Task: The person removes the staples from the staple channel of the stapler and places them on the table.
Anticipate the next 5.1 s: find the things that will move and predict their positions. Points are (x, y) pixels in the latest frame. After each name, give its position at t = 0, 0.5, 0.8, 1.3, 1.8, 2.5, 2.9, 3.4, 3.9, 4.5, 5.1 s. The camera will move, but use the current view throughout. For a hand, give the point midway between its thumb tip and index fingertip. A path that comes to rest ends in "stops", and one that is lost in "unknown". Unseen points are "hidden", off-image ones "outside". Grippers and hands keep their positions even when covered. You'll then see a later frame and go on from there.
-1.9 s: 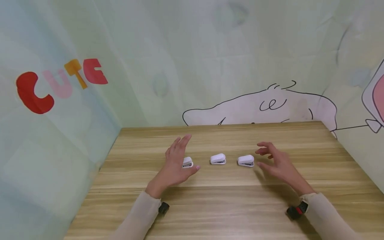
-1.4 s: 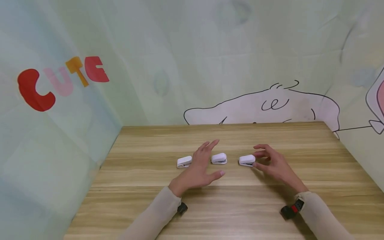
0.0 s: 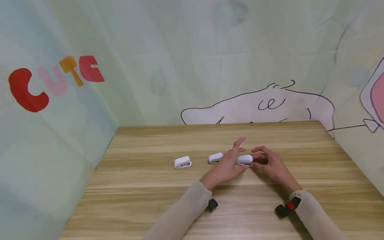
small white stapler: (244, 160) (247, 160) (245, 159) (241, 160) (238, 160) (238, 159) (238, 160) (241, 159) (240, 159) (232, 155) (232, 155)
small silver strip of staples: hidden hidden hidden hidden hidden hidden (247, 160) (256, 162) (256, 165) hidden hidden
left hand: (238, 151) (242, 149) (240, 147) (227, 145) (224, 147) (224, 147) (224, 147) (226, 148) (225, 148) (219, 148) (213, 146)
right hand: (243, 158) (243, 158) (243, 158) (241, 160) (239, 162) (238, 162) (239, 158) (248, 156) (247, 157) (237, 152) (222, 151)

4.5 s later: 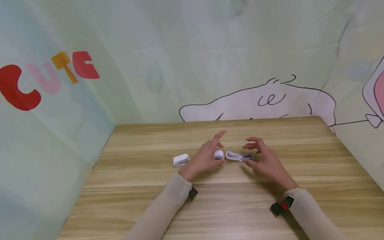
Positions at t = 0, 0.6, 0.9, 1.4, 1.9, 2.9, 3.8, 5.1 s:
small white stapler: (218, 155) (216, 156) (216, 155) (216, 156) (215, 155) (210, 157) stops
left hand: (218, 145) (212, 143) (211, 144) (211, 145) (208, 142) (197, 147) stops
right hand: (237, 149) (221, 148) (216, 150) (214, 150) (213, 150) (213, 152) (210, 159) (210, 151)

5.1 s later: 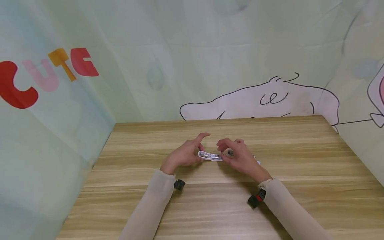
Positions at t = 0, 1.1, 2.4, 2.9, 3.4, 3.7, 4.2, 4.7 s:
small white stapler: (211, 157) (211, 156) (222, 158) stops
small white stapler: hidden hidden (182, 159) (182, 159) (181, 159) (179, 160) (175, 161) (175, 160)
small silver strip of staples: (220, 154) (217, 164) hidden hidden hidden hidden hidden hidden
left hand: (199, 147) (198, 146) (176, 148) (175, 149) (170, 147) (163, 146) (158, 148) (158, 148)
right hand: (211, 150) (207, 156) (184, 151) (181, 153) (181, 153) (181, 153) (178, 158) (176, 162)

